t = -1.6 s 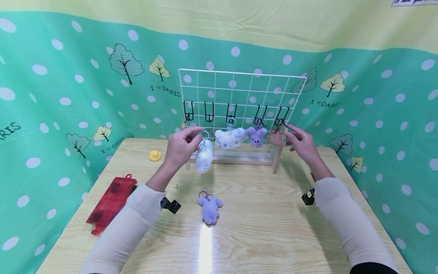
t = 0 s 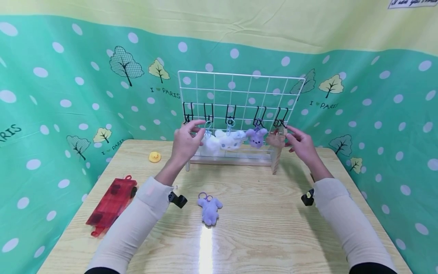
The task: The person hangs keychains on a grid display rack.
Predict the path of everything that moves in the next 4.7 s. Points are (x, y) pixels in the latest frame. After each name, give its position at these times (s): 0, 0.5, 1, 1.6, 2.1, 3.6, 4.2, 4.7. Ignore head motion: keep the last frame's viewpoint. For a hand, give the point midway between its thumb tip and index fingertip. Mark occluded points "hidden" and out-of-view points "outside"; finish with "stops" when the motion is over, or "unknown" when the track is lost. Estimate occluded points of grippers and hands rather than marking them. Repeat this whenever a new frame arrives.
purple plush bunny keychain: (209, 210) (209, 210) (209, 210) (209, 210) (209, 210) (210, 209) (210, 209) (205, 202)
left hand: (202, 125) (196, 132) (194, 146) (195, 167) (198, 189) (200, 196) (200, 196) (196, 188)

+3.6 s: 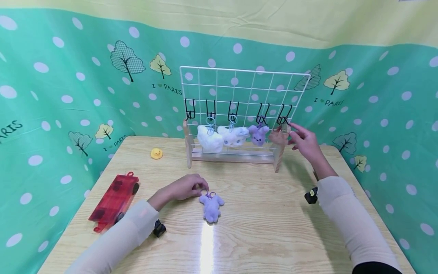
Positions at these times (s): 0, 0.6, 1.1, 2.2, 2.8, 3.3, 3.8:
purple plush bunny keychain: (211, 207) (211, 207) (207, 200) (196, 171) (194, 155) (189, 145) (187, 142)
left hand: (202, 194) (202, 193) (197, 185) (185, 160) (181, 142) (179, 128) (179, 123)

